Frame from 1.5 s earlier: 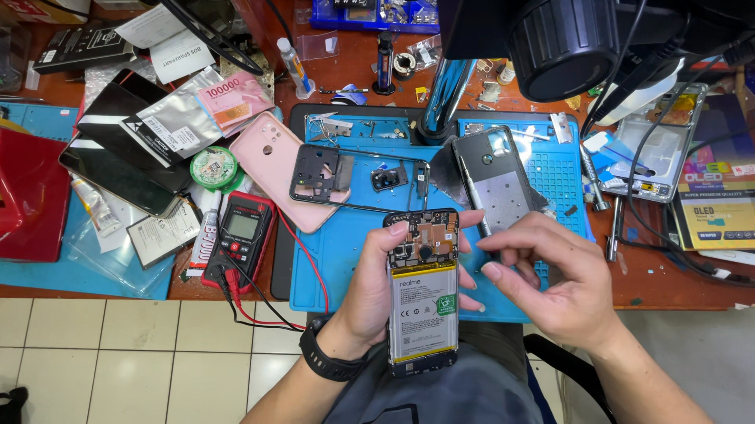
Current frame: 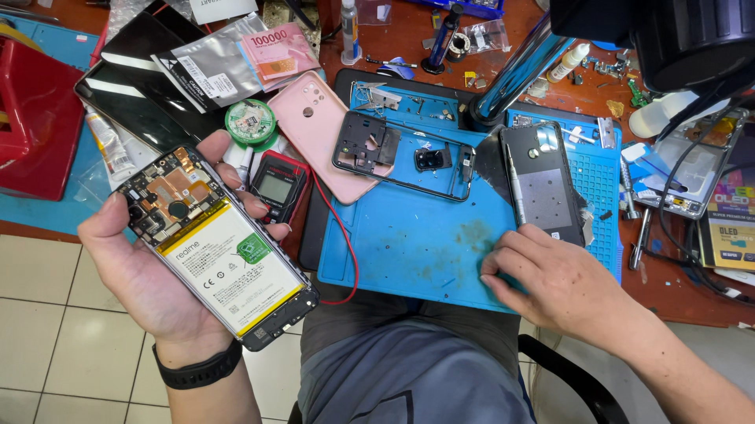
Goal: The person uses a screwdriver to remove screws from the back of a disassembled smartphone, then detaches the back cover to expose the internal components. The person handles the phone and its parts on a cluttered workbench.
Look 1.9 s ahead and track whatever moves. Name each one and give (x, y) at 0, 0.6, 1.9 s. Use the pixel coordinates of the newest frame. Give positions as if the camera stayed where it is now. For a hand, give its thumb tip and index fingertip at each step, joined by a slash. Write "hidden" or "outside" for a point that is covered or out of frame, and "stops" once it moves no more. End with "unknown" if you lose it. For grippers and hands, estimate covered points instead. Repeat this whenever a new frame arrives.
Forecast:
opened Realme smartphone with exposed battery: (215, 247) (275, 243) (267, 250)
left hand: (122, 200)/(224, 139) (203, 190)/(290, 155) (189, 194)/(278, 156)
right hand: (484, 277)/(491, 271) (473, 188)/(468, 179) (399, 296)/(368, 252)

